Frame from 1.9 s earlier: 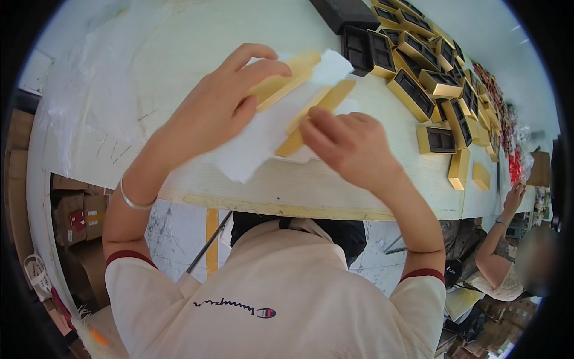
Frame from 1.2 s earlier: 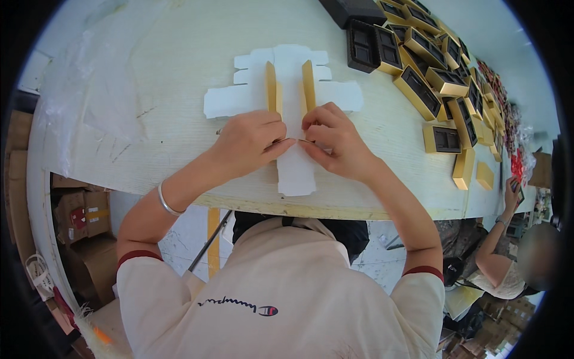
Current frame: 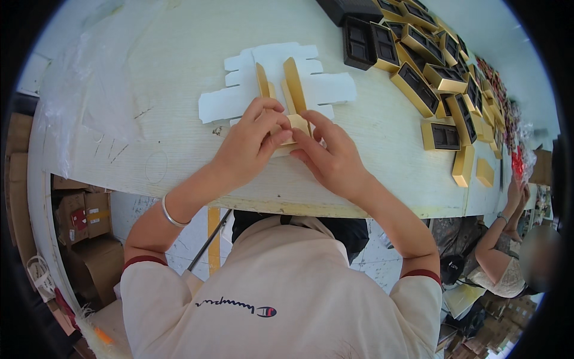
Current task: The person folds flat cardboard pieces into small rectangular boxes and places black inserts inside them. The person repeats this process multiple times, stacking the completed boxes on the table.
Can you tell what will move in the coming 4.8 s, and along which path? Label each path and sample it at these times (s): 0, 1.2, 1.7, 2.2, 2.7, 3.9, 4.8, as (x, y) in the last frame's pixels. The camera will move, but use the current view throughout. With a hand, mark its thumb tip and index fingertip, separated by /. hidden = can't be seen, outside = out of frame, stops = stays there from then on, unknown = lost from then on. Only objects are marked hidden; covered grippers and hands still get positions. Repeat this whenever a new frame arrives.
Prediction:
gold cardboard box: (283, 108) (273, 102) (270, 94) (268, 107) (265, 101) (284, 101) (279, 123)
black plastic insert: (358, 42) (358, 42) (358, 42) (358, 42) (358, 42) (361, 40) (282, 105)
left hand: (285, 136)/(284, 127) (259, 153)/(262, 130) (280, 131)/(275, 123) (275, 148)/(271, 145) (271, 129)/(271, 114) (262, 130)/(263, 82) (263, 128)/(272, 78)
right hand: (299, 148)/(296, 137) (337, 123)/(305, 112) (293, 127)/(297, 122) (298, 179)/(282, 156) (289, 137)/(284, 132) (365, 60)/(371, 59) (332, 91)/(330, 82)

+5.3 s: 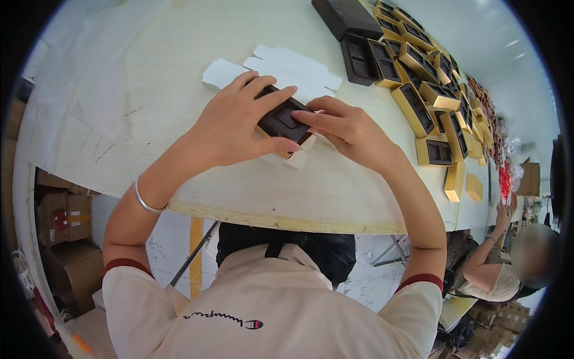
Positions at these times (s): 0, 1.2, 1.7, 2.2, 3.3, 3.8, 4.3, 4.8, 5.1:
gold cardboard box: (280, 135) (260, 139) (328, 104) (453, 79) stops
black plastic insert: (282, 118) (263, 122) (329, 98) (455, 74) stops
gold cardboard box: (283, 81) (283, 81) (276, 122) (273, 115) (273, 120) (273, 107) (268, 81) (269, 142) (271, 124)
left hand: (284, 151)/(290, 90) (259, 151)/(260, 93) (249, 147)/(260, 85) (248, 175)/(252, 135) (262, 142)/(260, 128) (261, 121)/(256, 119) (277, 121)/(269, 93) (277, 118)/(278, 111) (269, 174)/(275, 144)
right hand: (314, 136)/(297, 116) (276, 169)/(280, 122) (353, 139)/(354, 96) (327, 163)/(327, 122) (307, 148)/(300, 134) (296, 130)/(300, 128) (303, 112)/(297, 110) (324, 167)/(318, 154) (293, 136)/(298, 132)

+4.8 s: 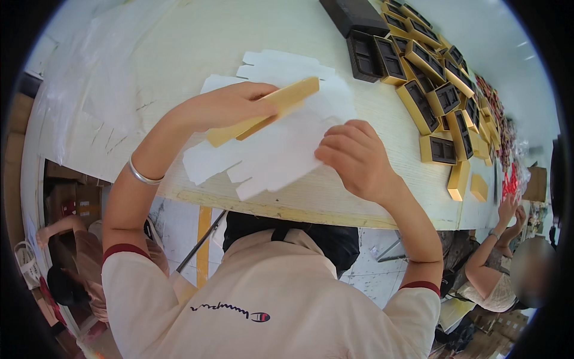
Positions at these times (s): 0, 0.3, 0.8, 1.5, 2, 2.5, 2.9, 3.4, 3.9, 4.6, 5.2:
gold cardboard box: (274, 136) (276, 119) (276, 116) (273, 122) (287, 125) (285, 113) (281, 116) (283, 115) (282, 111) (291, 142) (272, 115)
left hand: (280, 114)/(283, 106) (272, 167)/(278, 138) (266, 144)/(269, 134) (250, 113)/(265, 97) (262, 161)/(276, 144) (288, 155)/(285, 135) (279, 153)/(271, 148) (286, 142)/(282, 134) (276, 152)/(274, 147) (241, 141)/(249, 127) (256, 157)/(256, 141)
right hand: (325, 162)/(319, 149) (297, 131)/(302, 127) (302, 146)/(301, 135) (286, 145)/(276, 135) (301, 161)/(301, 148) (294, 154)/(300, 136) (303, 179)/(283, 142) (294, 142)/(298, 129) (300, 158)/(292, 151) (354, 156)/(341, 129) (305, 148)/(297, 138)

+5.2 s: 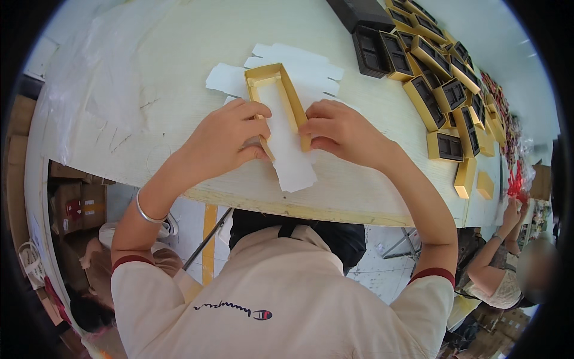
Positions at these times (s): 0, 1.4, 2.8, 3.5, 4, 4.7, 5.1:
gold cardboard box: (279, 112) (272, 103) (284, 108) (292, 125) (289, 138) (272, 125) (275, 125)
black plastic insert: (370, 52) (370, 52) (371, 52) (337, 96) (292, 118) (275, 115) (280, 115)
left hand: (263, 155)/(263, 138) (273, 145)/(269, 132) (248, 138)/(269, 91) (268, 147)/(275, 97) (263, 139)/(283, 86) (287, 147)/(302, 95) (269, 144)/(276, 85)
right hand: (312, 145)/(304, 135) (289, 144)/(285, 135) (378, 81)/(377, 71) (400, 105)/(379, 111) (328, 142)/(322, 104) (304, 177)/(306, 122) (291, 168)/(303, 120)

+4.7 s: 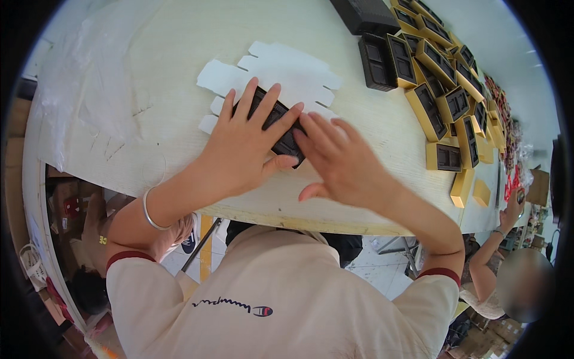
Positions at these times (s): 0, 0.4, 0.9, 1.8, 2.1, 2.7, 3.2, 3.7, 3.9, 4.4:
gold cardboard box: (266, 133) (270, 133) (480, 87) hidden hidden hidden hidden hidden hidden hidden
black plastic insert: (269, 126) (274, 125) (483, 83) hidden hidden hidden hidden hidden hidden hidden
gold cardboard box: (280, 92) (280, 92) (280, 92) (284, 110) (279, 105) (289, 70) (272, 128) (284, 120) (280, 114) (284, 110)
left hand: (281, 157)/(298, 105) (264, 153)/(271, 92) (260, 185)/(270, 121) (257, 125)/(265, 117) (264, 139)/(265, 129) (259, 108)/(257, 72) (263, 105)/(277, 80) (272, 158)/(282, 129) (267, 143)/(276, 128) (267, 108)/(268, 91)
right hand: (298, 190)/(302, 133) (285, 179)/(298, 130) (484, 100)/(503, 79) (314, 133)/(312, 124) (315, 141)/(308, 127) (323, 94)/(324, 98) (333, 184)/(327, 161) (300, 125)/(305, 123) (303, 128)/(311, 121) (301, 125)/(302, 125)

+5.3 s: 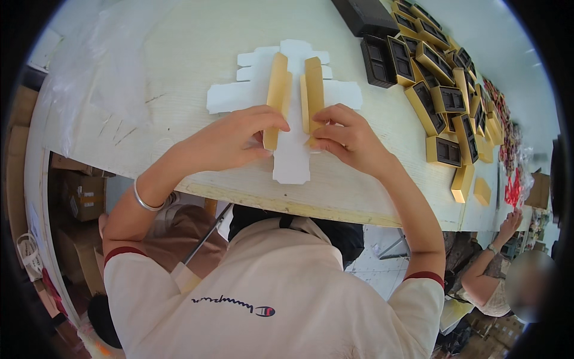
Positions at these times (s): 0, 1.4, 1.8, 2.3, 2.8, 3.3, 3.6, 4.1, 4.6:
gold cardboard box: (293, 109) (285, 98) (289, 91) (291, 87) (300, 103) (287, 114) (286, 109) (277, 105) (278, 98)
left hand: (271, 152)/(283, 133) (287, 111)/(286, 110) (289, 127)/(289, 106) (286, 127)/(282, 122) (259, 122)/(268, 114) (262, 159)/(275, 134) (279, 151)/(281, 132) (276, 145)/(278, 139) (286, 131)/(282, 109)
right hand: (316, 149)/(312, 130) (301, 139)/(294, 123) (301, 137)/(302, 117) (303, 128)/(301, 123) (341, 100)/(339, 93) (328, 141)/(310, 125) (305, 142)/(310, 136) (306, 182)/(292, 159) (296, 134)/(297, 113)

